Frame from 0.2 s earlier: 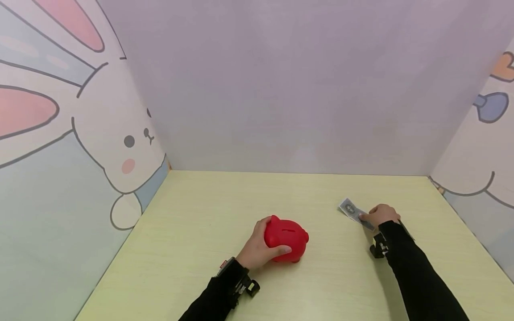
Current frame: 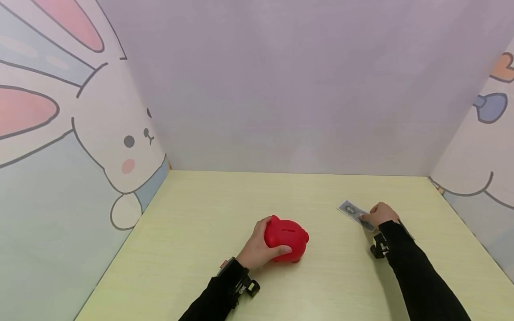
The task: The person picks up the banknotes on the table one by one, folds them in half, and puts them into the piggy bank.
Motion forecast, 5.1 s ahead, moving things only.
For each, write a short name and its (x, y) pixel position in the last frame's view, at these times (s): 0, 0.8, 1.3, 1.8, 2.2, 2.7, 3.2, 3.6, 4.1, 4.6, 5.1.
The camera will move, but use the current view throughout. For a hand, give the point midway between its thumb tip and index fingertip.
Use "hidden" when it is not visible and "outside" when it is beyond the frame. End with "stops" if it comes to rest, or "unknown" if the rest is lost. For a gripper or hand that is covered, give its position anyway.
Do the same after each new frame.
grey paper banknote: (357, 215) (359, 216) (350, 210) (335, 203) (318, 203) (297, 209) (288, 212) (285, 211) (281, 209) (289, 203) (289, 206)
left hand: (284, 231) (284, 231) (284, 231) (282, 226) (281, 219) (282, 207) (283, 210) (279, 208) (275, 207) stops
right hand: (367, 215) (370, 211) (359, 202) (343, 197) (328, 198) (309, 202) (300, 204) (298, 205) (296, 210) (301, 207) (300, 208)

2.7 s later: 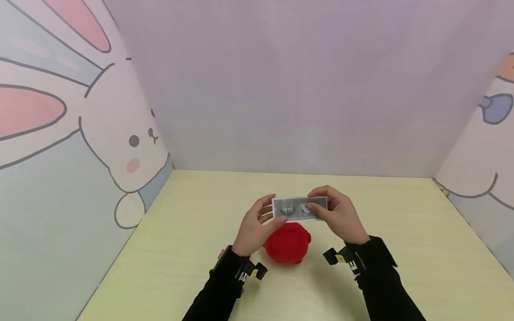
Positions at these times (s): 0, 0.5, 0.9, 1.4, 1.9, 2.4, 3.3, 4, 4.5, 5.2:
grey paper banknote: (300, 209) (291, 212) (287, 211) (284, 209) (291, 203) (291, 205) (296, 215) (291, 212) stops
left hand: (284, 207) (285, 210) (282, 208) (278, 207) (275, 202) (277, 204) (290, 211) (287, 211) stops
right hand: (311, 201) (302, 204) (301, 204) (298, 210) (304, 207) (303, 207) (297, 211) (301, 207) (302, 209) (297, 213)

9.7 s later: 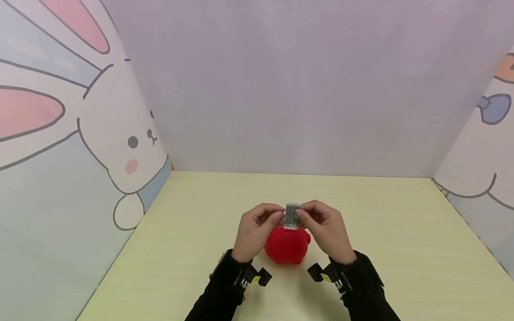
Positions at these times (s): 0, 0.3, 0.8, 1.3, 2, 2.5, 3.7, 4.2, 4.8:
left hand: (287, 213) (288, 214) (288, 215) (290, 216) (292, 217) (295, 219) stops

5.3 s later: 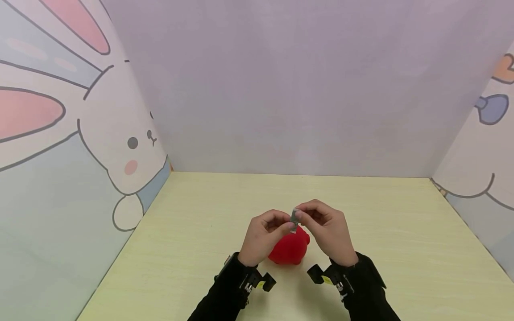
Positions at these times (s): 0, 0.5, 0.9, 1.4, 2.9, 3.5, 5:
left hand: (297, 223) (296, 224) (293, 223) (292, 221) (285, 230) (285, 230) unknown
right hand: (298, 213) (298, 212) (294, 215) (296, 214) (297, 222) (294, 227) (295, 230)

